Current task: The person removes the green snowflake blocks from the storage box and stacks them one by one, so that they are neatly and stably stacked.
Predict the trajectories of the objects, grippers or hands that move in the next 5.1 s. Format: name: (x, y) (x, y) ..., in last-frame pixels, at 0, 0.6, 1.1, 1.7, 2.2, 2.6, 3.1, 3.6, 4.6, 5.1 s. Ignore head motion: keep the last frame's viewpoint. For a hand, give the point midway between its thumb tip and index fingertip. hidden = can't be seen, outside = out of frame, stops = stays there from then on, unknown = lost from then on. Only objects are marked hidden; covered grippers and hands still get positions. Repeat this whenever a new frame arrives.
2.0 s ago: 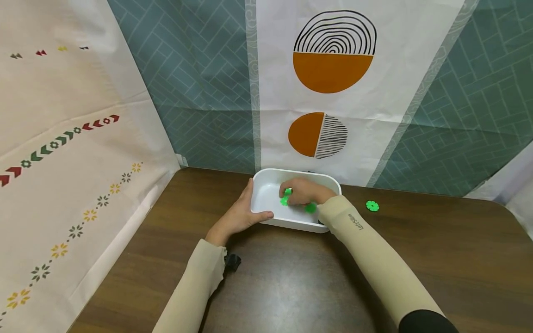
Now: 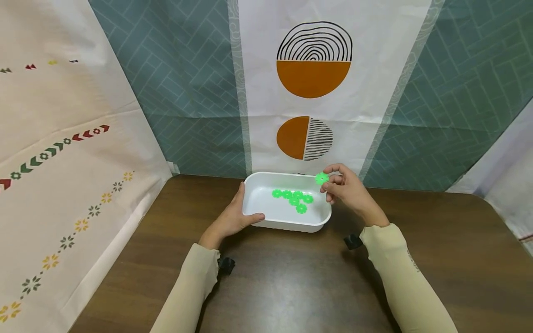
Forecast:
green snowflake block: (321, 179) (348, 182) (360, 194) (363, 201) stops
right hand: (321, 179) (347, 182) (361, 194) (366, 200) stops

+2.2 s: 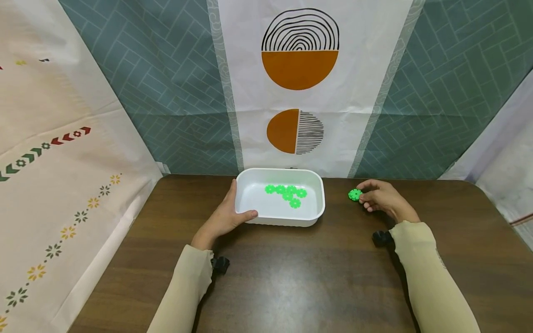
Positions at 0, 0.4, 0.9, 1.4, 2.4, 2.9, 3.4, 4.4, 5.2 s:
right hand: (357, 193) (356, 193) (355, 193) (355, 194) (356, 194) (355, 193) (358, 190) (312, 168) (272, 171)

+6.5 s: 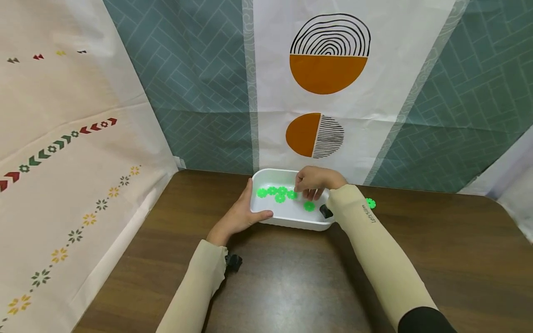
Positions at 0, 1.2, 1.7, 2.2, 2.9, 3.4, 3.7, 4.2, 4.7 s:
green snowflake block: (309, 205) (284, 201) (287, 186) (321, 155) (378, 190) (374, 200) (371, 201) stops
right hand: (294, 191) (283, 203) (286, 186) (320, 154) (377, 189) (375, 199) (373, 200) stops

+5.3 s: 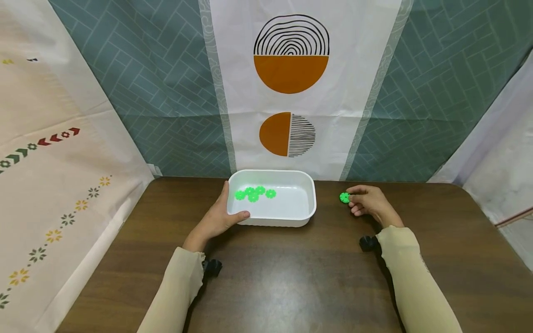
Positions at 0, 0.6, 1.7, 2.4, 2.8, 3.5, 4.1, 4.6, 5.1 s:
green snowflake block: (271, 193) (271, 193) (271, 193) (271, 193) (269, 193) (267, 181) (278, 167) (314, 179) (330, 178)
right hand: (346, 196) (344, 182) (269, 164) (265, 190) (268, 197) (265, 185) (276, 172) (311, 182) (327, 182)

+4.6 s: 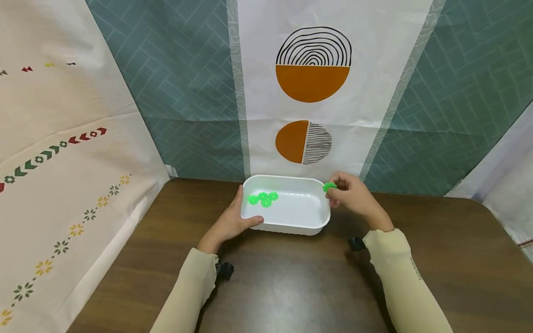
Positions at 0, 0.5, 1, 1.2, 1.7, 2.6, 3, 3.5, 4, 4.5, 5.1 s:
green snowflake block: (330, 187) (345, 187) (350, 190) (349, 191) (356, 192) (360, 192) (360, 193) (362, 194) (363, 198) (362, 203) (359, 206)
right hand: (326, 190) (343, 191) (347, 194) (347, 195) (354, 195) (359, 191) (358, 191) (360, 192) (362, 196) (364, 202) (362, 204)

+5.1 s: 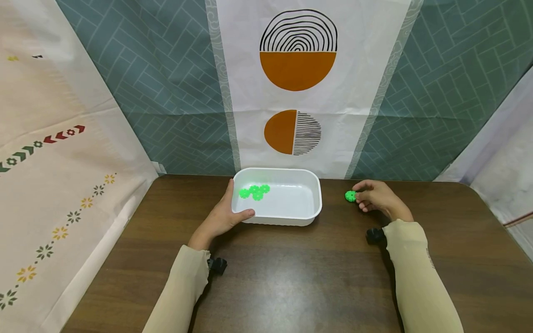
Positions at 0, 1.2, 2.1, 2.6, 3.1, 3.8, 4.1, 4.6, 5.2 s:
right hand: (353, 193) (354, 192) (354, 175) (324, 164) (293, 162) (266, 171) (255, 182) (255, 195) (256, 197)

